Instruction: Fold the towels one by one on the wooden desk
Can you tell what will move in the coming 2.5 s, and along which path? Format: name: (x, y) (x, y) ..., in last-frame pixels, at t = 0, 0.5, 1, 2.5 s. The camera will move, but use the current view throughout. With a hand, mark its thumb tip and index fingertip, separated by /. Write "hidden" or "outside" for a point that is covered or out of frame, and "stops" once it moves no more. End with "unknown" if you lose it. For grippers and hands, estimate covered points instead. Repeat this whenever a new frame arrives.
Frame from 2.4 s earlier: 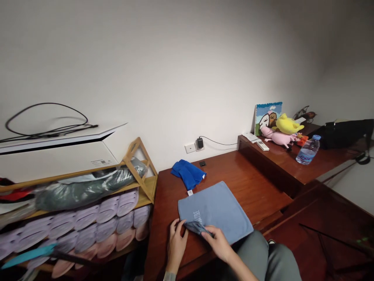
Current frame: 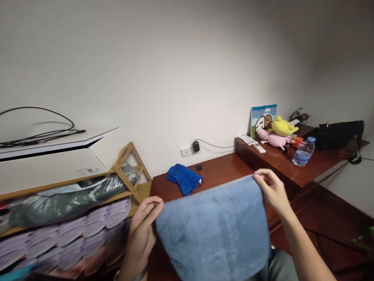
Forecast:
light blue towel: (214, 230) (205, 226) (210, 232) (209, 226)
left hand: (162, 204)/(157, 202) (171, 215)/(169, 218) (169, 258)/(170, 261) (216, 198)/(215, 191)
right hand: (255, 176)/(255, 174) (220, 199)/(218, 197) (228, 213)/(225, 202) (220, 195)/(219, 187)

